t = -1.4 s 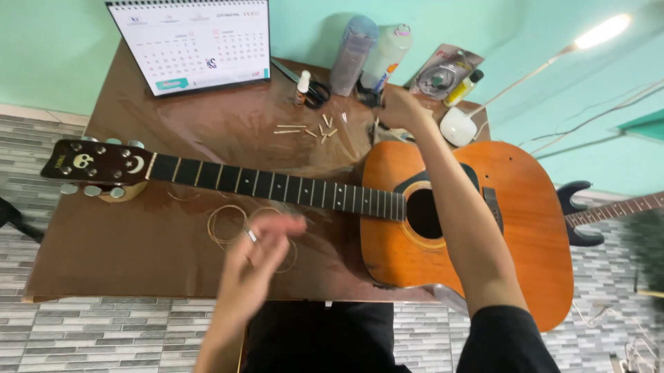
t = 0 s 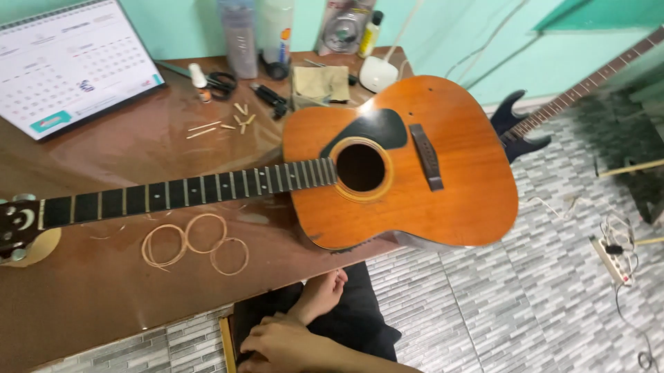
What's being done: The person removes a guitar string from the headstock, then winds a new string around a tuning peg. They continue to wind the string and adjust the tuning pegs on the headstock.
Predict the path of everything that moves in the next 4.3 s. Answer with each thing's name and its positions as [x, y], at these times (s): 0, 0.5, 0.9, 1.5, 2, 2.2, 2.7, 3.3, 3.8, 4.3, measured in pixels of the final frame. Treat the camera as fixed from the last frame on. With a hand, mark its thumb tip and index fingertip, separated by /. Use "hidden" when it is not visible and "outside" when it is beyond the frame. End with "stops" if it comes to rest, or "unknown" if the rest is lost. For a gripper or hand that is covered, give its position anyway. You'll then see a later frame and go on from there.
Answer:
left hand: [340, 281]/[343, 279] [275, 305]/[276, 295] [165, 275]/[169, 291] [170, 270]/[174, 286] [174, 266]/[177, 279] [168, 267]/[174, 282] [170, 270]/[175, 283] [170, 273]/[174, 288] [170, 278]/[174, 292] [171, 278]/[174, 293]
right hand: [242, 370]/[242, 351] [327, 330]/[316, 326] [346, 276]/[339, 277] [344, 270]/[335, 270] [341, 268]/[339, 266] [347, 269]/[343, 262] [342, 268]/[337, 265] [342, 271]/[338, 269] stops

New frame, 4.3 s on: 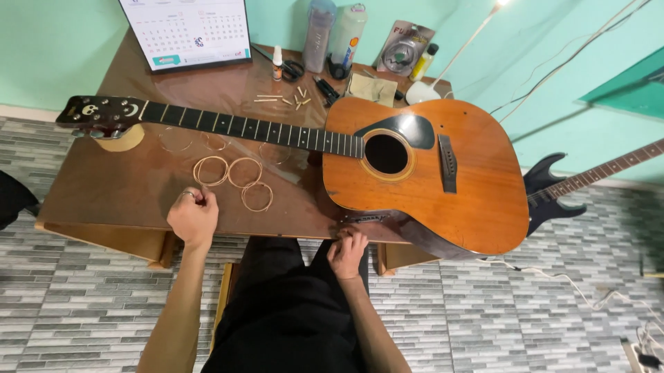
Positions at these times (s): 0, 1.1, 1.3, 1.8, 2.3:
small black-handled metal tool: [398, 95] [398, 95] [398, 95] [392, 87] [386, 79]
left hand: [204, 191]/[202, 203] [204, 183]/[204, 189] stops
right hand: [341, 240]/[339, 236] [418, 92]/[420, 92] [423, 82]/[422, 87] [396, 77]/[392, 81] [398, 74]/[393, 73]

